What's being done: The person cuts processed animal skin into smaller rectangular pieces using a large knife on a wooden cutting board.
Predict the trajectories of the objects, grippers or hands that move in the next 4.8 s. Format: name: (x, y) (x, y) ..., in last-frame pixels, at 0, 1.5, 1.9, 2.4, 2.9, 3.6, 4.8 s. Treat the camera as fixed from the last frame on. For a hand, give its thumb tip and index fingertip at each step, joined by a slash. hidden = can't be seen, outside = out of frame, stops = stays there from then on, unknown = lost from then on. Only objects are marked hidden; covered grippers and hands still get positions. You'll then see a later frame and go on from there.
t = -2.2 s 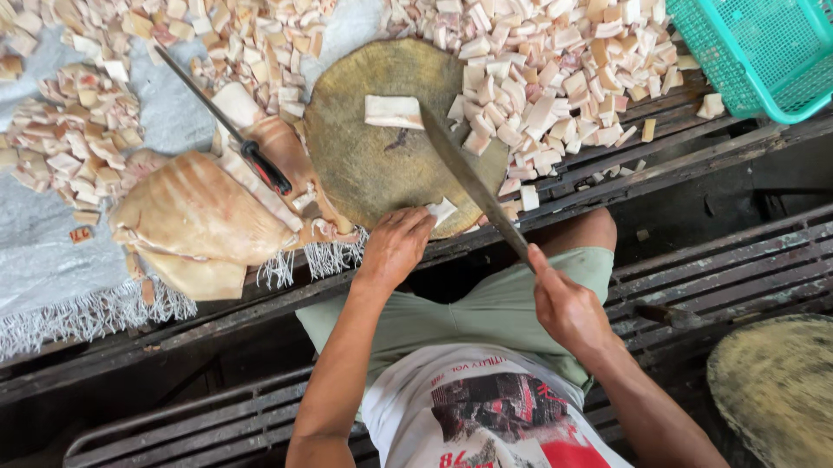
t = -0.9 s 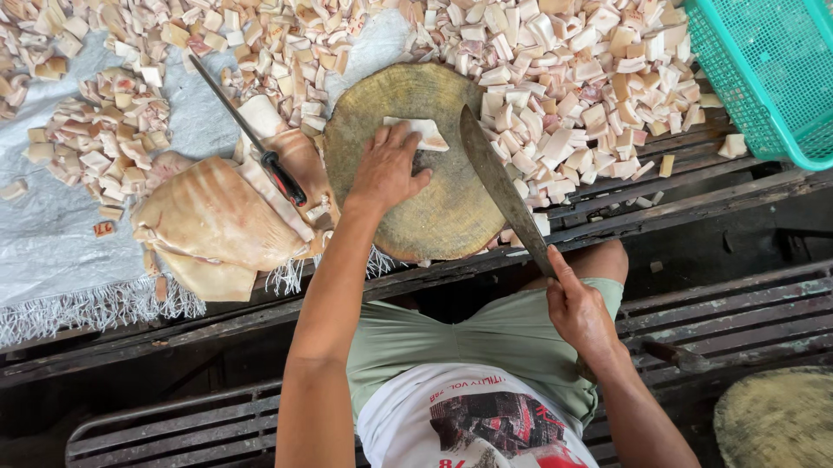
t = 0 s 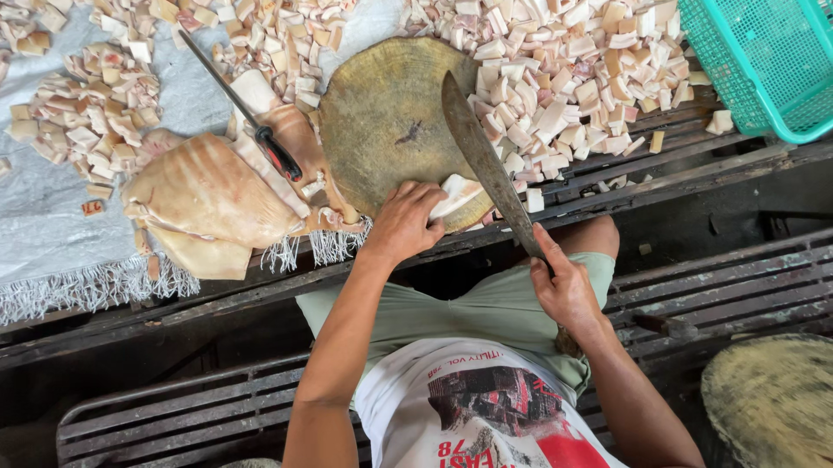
large machete knife: (505, 198) (506, 179) (487, 208) (475, 213) (493, 201) (453, 142) (418, 155)
short white skin strip: (452, 195) (439, 209) (436, 210) (432, 206) hidden hidden hidden
large slab of animal skin: (204, 190) (204, 190) (204, 190) (204, 190) (204, 190) (204, 190) (174, 220)
left hand: (437, 221)/(440, 196) (432, 233)/(430, 216) (431, 232)/(428, 217) (429, 238)/(428, 221) (440, 227)/(426, 213) (458, 172)/(441, 135) (208, 238)/(165, 253)
right hand: (538, 267)/(541, 226) (547, 283)/(555, 242) (531, 283)/(529, 239) (524, 286)/(516, 241) (565, 252)/(556, 225) (471, 178)/(476, 142) (252, 230)/(254, 210)

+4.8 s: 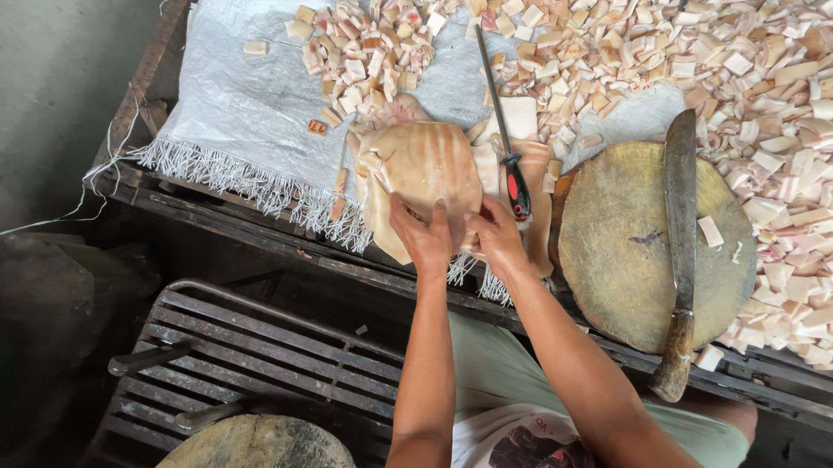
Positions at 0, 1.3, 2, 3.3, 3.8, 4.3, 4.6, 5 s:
large machete knife: (682, 254) (702, 274) (746, 300) (728, 323) outside (729, 359) (698, 325) outside
large slab of animal skin: (423, 175) (720, 283) (818, 292) (709, 279) (716, 278) (699, 291) (697, 294) (704, 297)
left hand: (442, 207)/(394, 196) (700, 245)/(681, 229) (796, 262)/(771, 244) (653, 282)/(647, 251) (658, 278)/(648, 248) (656, 290)/(642, 262) (644, 299)/(632, 261) (644, 300)/(634, 264)
right hand: (470, 219)/(473, 201) (713, 340)/(755, 322) (753, 383)/(764, 353) (747, 404)/(748, 403) outside (766, 452)/(777, 459) (727, 412)/(737, 421) outside

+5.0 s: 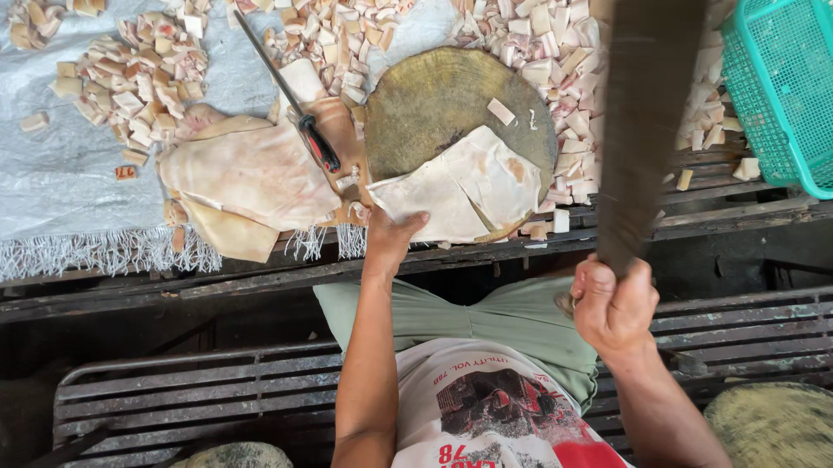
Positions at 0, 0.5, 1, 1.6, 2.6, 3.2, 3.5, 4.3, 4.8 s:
large machete knife: (638, 156) (510, 225) (558, 189) (541, 208) (545, 211) (501, 205) (602, 161) (489, 213) (496, 203)
large slab of animal skin: (456, 191) (405, 205) (469, 186) (475, 192) (462, 210) (462, 198) stops
squarish white skin piece: hidden (520, 177) (570, 149) (563, 140) stops
left hand: (426, 216)/(408, 188) (413, 217)/(405, 188) (486, 241)/(473, 217) (456, 169)/(440, 157) (437, 184)/(427, 170) (441, 191)/(424, 172) (442, 194)/(425, 173) (439, 196)/(419, 172) (427, 186)/(406, 170)
right hand: (589, 271)/(591, 267) (544, 285)/(559, 278) (577, 245)/(586, 243) (553, 261)/(564, 223) (566, 268)/(571, 230) (532, 267)/(532, 230) (566, 268)/(582, 236) (529, 282)/(524, 243) (555, 266)/(554, 241)

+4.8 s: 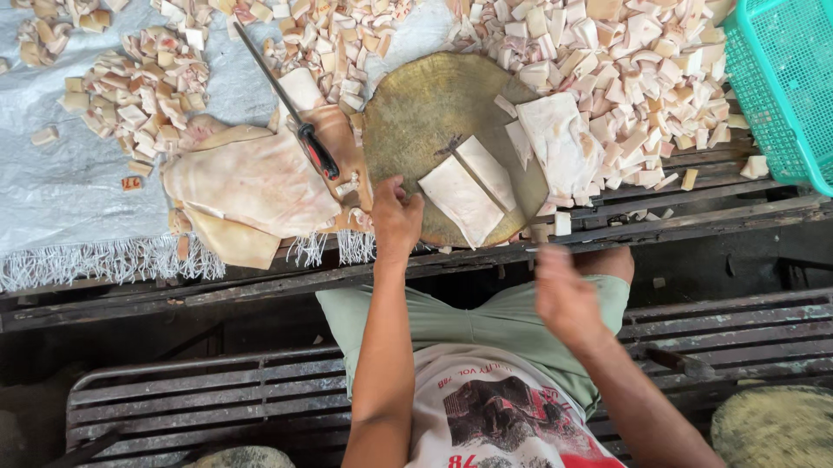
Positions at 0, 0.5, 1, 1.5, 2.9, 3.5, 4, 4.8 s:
large machete knife: (487, 207) (494, 197) (590, 204) (598, 202) (631, 213) (622, 212) (501, 213) (536, 214)
large slab of animal skin: (461, 200) (474, 212) hidden hidden hidden hidden hidden hidden
squarish white skin piece: (560, 143) (560, 143) (560, 143) (560, 143) (560, 143) (534, 160) (462, 214) (453, 218)
long white skin strip: hidden hidden (466, 149) (415, 86) stops
long white skin strip: hidden hidden (509, 193) (440, 117) stops
left hand: (419, 191)/(398, 175) (474, 193)/(459, 183) (508, 229)/(528, 168) (503, 197)/(521, 143) (545, 120)/(532, 92) (530, 161)/(511, 130) (449, 222)/(432, 198) (455, 219)/(442, 196)
right hand: (545, 273)/(541, 250) (519, 249)/(516, 213) (589, 261)/(609, 227) (595, 260)/(616, 226) (621, 262)/(649, 233) (613, 272)/(638, 238) (536, 284)/(532, 245) (557, 279)/(564, 242)

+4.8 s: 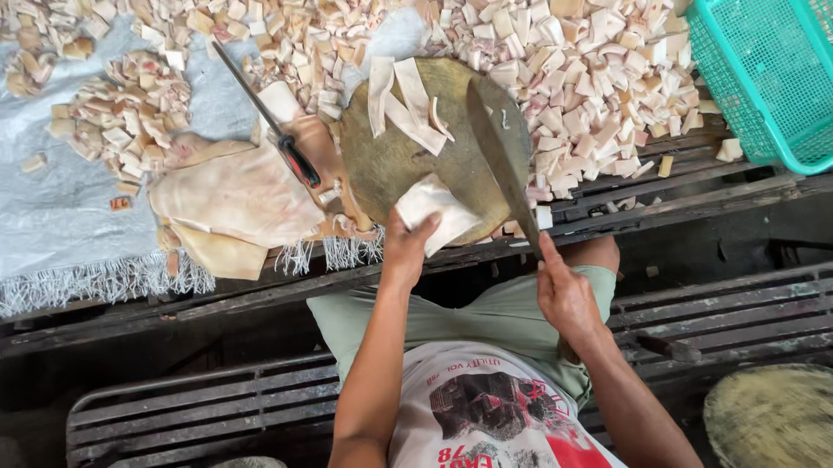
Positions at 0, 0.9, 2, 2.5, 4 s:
large machete knife: (518, 205) (462, 210) (477, 211) (552, 186) (573, 189)
squarish white skin piece: (436, 214) (436, 203) (459, 199) (483, 174) (441, 129)
left hand: (438, 216)/(424, 193) (418, 218)/(396, 195) (438, 224)/(433, 185) (448, 247)/(474, 179) (523, 165)/(517, 142)
right hand: (542, 269)/(547, 232) (512, 281)/(502, 241) (518, 276)/(510, 237) (561, 255)/(575, 215) (573, 243)/(593, 207)

